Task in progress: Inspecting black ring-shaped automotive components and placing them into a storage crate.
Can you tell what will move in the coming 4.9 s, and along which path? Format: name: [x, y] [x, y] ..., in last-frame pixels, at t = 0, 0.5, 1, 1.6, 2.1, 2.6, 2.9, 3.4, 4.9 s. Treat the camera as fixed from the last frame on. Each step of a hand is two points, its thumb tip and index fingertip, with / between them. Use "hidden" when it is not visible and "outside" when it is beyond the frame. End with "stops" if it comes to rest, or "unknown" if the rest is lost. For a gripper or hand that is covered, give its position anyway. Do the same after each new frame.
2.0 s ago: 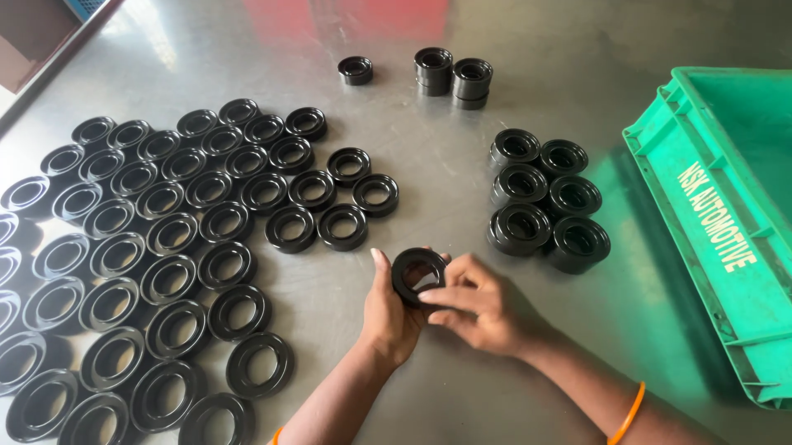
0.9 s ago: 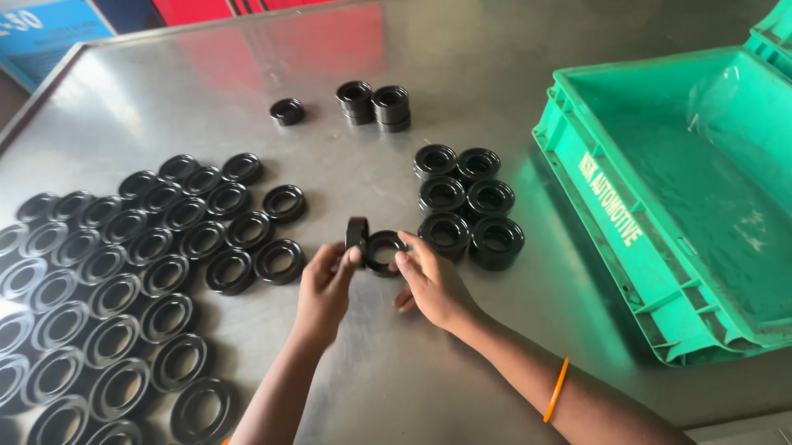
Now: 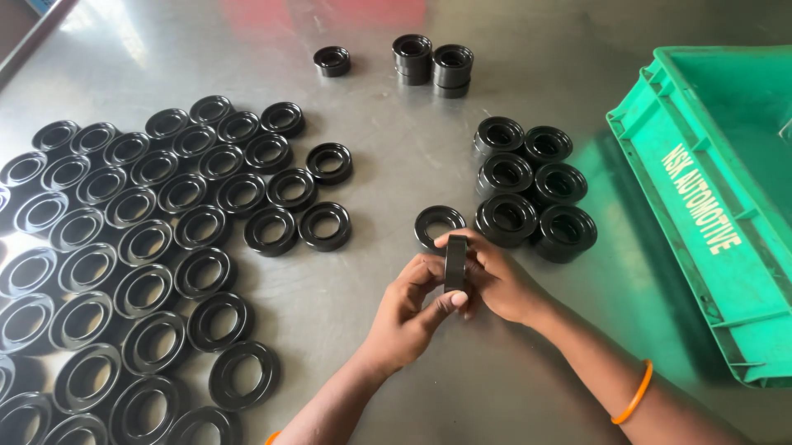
black ring seal: [455, 266] [447, 271] [403, 274] [434, 240] [445, 240] [446, 229] stops
black ring seal: [324, 225] [324, 225] [324, 225] [323, 232] [392, 245] [463, 283] [461, 287] [464, 279] [439, 271]
left hand: [465, 296]/[459, 289] [438, 280]/[449, 269] [349, 245]/[419, 247] [333, 241]/[322, 227] [397, 260]/[389, 256] [469, 311]/[467, 294] [471, 312]/[470, 293] [467, 309]/[464, 295] [306, 251]/[273, 230]
right hand: [455, 267]/[441, 249] [450, 262]/[441, 236] [429, 292]/[430, 272] [426, 275]/[407, 253] [435, 259]/[435, 227] [471, 274]/[451, 241] [469, 275]/[444, 245] [465, 278]/[446, 244] [426, 301]/[444, 299]

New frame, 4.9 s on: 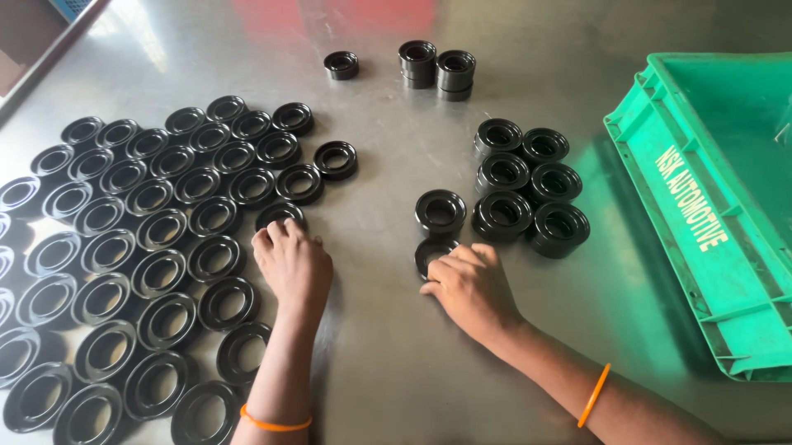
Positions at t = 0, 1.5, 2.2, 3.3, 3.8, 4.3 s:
black ring seal: [436, 257] [436, 240] [436, 240] hidden hidden hidden
black ring seal: [280, 221] [457, 261] [399, 267] [437, 239] [458, 226] [455, 202]
black ring seal: [335, 158] [335, 158] [335, 158] [335, 158] [344, 162] [436, 276]
left hand: [313, 237]/[283, 216] [463, 294]/[461, 281] [358, 238]/[419, 243] [364, 223]/[355, 212] [353, 179]/[350, 175] [441, 308]/[442, 292]
right hand: [423, 287]/[440, 284] [451, 276]/[441, 240] [419, 305]/[413, 286] [425, 274]/[421, 246] [442, 254]/[440, 221] [433, 276]/[418, 271]

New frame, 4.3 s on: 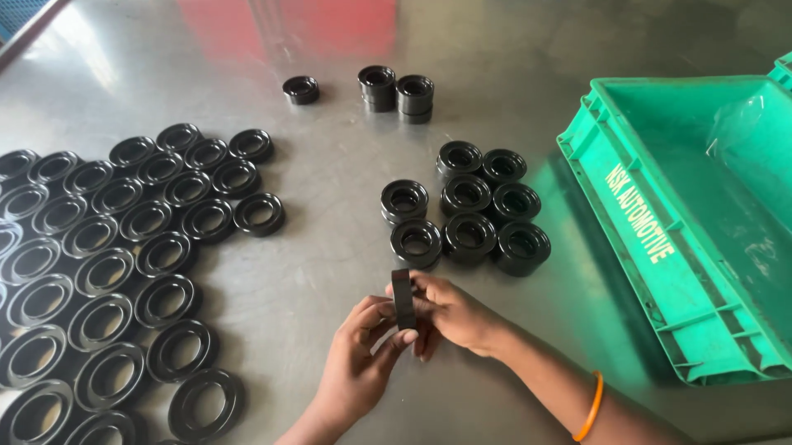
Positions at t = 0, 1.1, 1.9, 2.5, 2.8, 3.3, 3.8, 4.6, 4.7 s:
black ring seal: [403, 300] [395, 312] [367, 322] [418, 283] [437, 272] [426, 262] [412, 250] stops
black ring seal: [259, 214] [259, 214] [259, 214] [256, 210] [267, 224] [419, 269] [413, 282] [415, 280] [403, 287]
left hand: [410, 331]/[410, 314] [408, 326]/[414, 318] [334, 288]/[382, 295] [293, 230]/[271, 203] [283, 232]/[269, 224] [416, 301]/[415, 292] [425, 310]/[428, 294] [424, 312]/[428, 301] [410, 299]/[423, 293]
right hand: [402, 298]/[388, 293] [407, 295]/[384, 280] [359, 362]/[353, 309] [396, 309]/[406, 300] [410, 294]/[416, 275] [414, 263]/[403, 249] [428, 280]/[405, 251] [427, 287]/[407, 263] [418, 267]/[404, 250]

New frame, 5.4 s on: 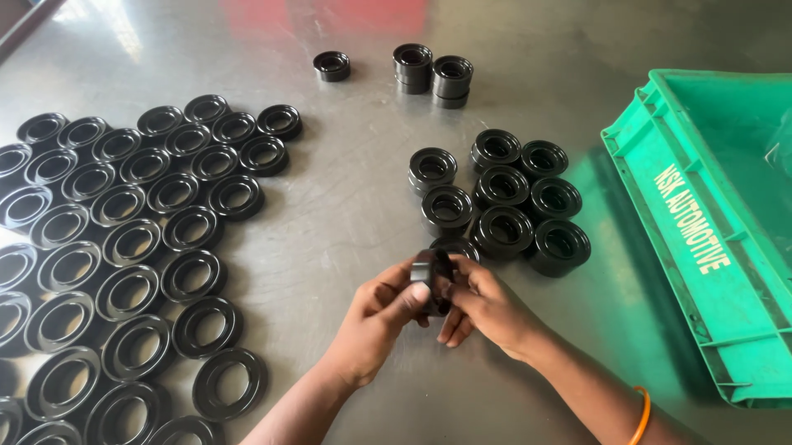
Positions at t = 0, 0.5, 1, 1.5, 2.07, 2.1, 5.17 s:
black ring seal: [431, 282] [434, 280] [432, 279] [432, 276] [425, 271] [423, 275] [441, 240]
left hand: [421, 286]/[435, 258] [428, 295]/[438, 251] [424, 286]/[438, 255] [426, 290]/[425, 246] [391, 266]/[410, 248] [385, 264]/[409, 250] outside
right hand: [448, 287]/[432, 271] [443, 289]/[432, 284] [444, 289]/[440, 274] [445, 286]/[431, 272] [451, 274]/[440, 268] [452, 273]/[442, 266] [428, 269]/[421, 237]

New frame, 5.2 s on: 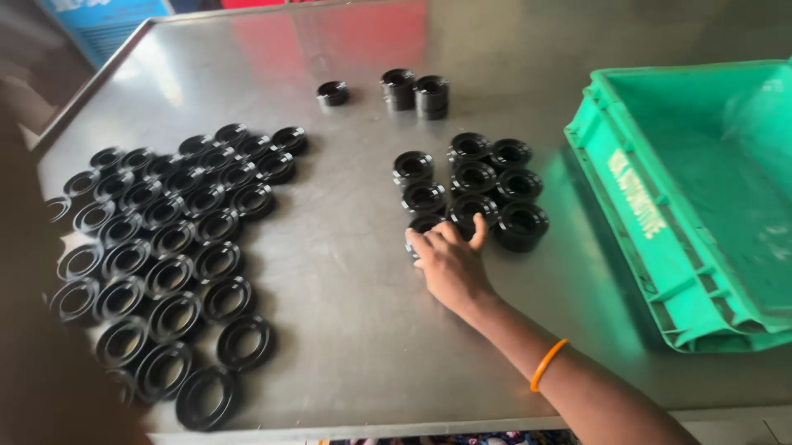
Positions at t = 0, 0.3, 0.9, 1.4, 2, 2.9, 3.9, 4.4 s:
black ring seal: [412, 166] [412, 166] [434, 156] [419, 150] stops
black ring seal: [423, 197] [423, 197] [438, 187] [419, 180] stops
black ring seal: [424, 235] [434, 228] [434, 220] [421, 226] [421, 215] stops
black ring seal: [252, 200] [252, 200] [252, 200] [260, 195] [391, 241] [410, 262] [369, 263] [382, 263]
left hand: [135, 34]/[177, 32] [376, 168]/[370, 164] [419, 161]/[412, 154] [299, 197]/[280, 182] [389, 251]/[393, 253] [416, 287]/[420, 282] [334, 246]/[397, 246] [365, 242]/[388, 253]
right hand: [418, 263]/[410, 234] [422, 257]/[418, 230] [427, 246]/[418, 223] [418, 257]/[409, 228] [417, 249]/[413, 242] [428, 267]/[411, 245] [397, 289]/[391, 262] [389, 305]/[374, 275]

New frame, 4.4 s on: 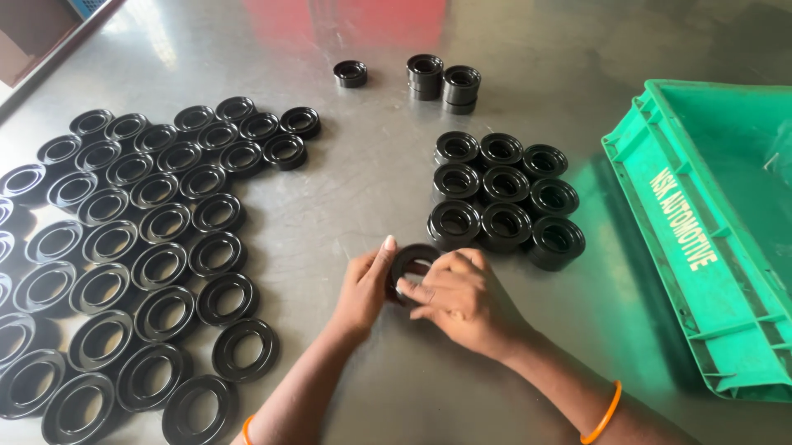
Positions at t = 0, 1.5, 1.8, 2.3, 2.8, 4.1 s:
black ring seal: [415, 272] [533, 193] [533, 193] [533, 193] [533, 193] [531, 216]
black ring seal: [215, 253] [449, 261] [454, 261] [447, 273] [412, 269] [473, 262]
black ring seal: [228, 300] [228, 300] [228, 300] [228, 300] [228, 300] [321, 249]
left hand: [389, 243]/[410, 255] [445, 284]/[445, 278] [452, 286]/[450, 280] [451, 288]/[451, 280] [367, 244]/[424, 246] [334, 260]/[325, 251]
right hand: [415, 316]/[402, 283] [452, 256]/[438, 250] [454, 259]/[440, 252] [454, 253]/[440, 236] [425, 301]/[424, 276] [502, 224]/[500, 201]

